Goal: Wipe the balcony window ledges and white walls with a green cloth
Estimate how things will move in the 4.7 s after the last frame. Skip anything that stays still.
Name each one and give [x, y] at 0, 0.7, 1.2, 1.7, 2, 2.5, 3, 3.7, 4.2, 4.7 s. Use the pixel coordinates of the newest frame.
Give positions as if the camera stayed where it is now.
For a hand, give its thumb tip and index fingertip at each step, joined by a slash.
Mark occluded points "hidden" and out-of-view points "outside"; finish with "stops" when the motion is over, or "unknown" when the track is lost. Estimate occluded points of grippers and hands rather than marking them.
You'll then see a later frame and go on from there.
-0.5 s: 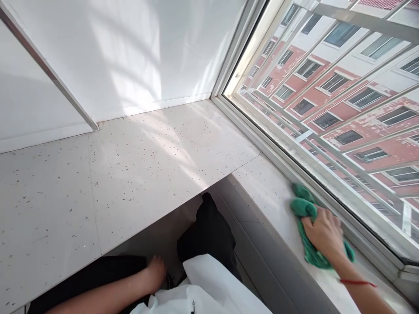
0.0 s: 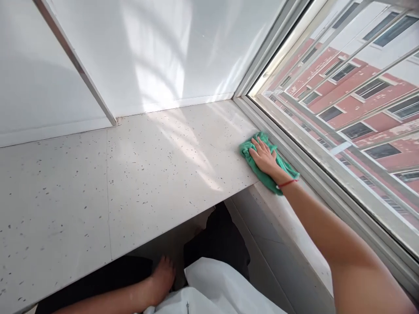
green cleaning cloth: [266, 161] [163, 131] [227, 125] [116, 167] [194, 131] [147, 167] [251, 142] [162, 192] [235, 175] [59, 260]
left hand: [166, 283]/[177, 270] [169, 293]/[166, 295] [168, 284]/[173, 268] [163, 289]/[169, 274] [163, 288]/[168, 277] [166, 278]/[172, 268] [163, 277]/[170, 267] [165, 286]/[174, 276] [170, 277]/[177, 267] [169, 299]/[175, 284]
right hand: [247, 148]/[247, 140] [140, 136]/[144, 121] [215, 122]/[213, 114] [99, 184]/[91, 166] [182, 133]/[178, 123] [132, 185]/[121, 170] [235, 137]/[236, 128] [146, 211]/[141, 185] [213, 174]/[219, 158] [74, 277]/[29, 283]

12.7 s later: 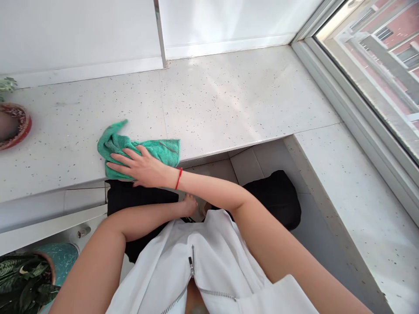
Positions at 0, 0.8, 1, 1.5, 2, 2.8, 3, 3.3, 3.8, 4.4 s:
green cleaning cloth: [136, 154] [196, 136] [158, 128] [254, 74] [281, 61] [383, 232] [327, 115] [300, 73] [252, 66] [233, 78]
left hand: [201, 211]/[200, 204] [188, 214]/[194, 209] [192, 211]/[198, 204] [197, 209]/[199, 205] [191, 208]/[194, 205] [196, 207]/[198, 203] [194, 211]/[199, 208] unknown
right hand: [130, 176]/[109, 167] [180, 158]/[171, 141] [149, 148]/[137, 136] [238, 64]/[239, 60] [270, 49]/[271, 47] [366, 194]/[381, 189] [304, 99]/[313, 94] [282, 59]/[288, 54] [226, 49]/[236, 52] [225, 78]/[218, 69]

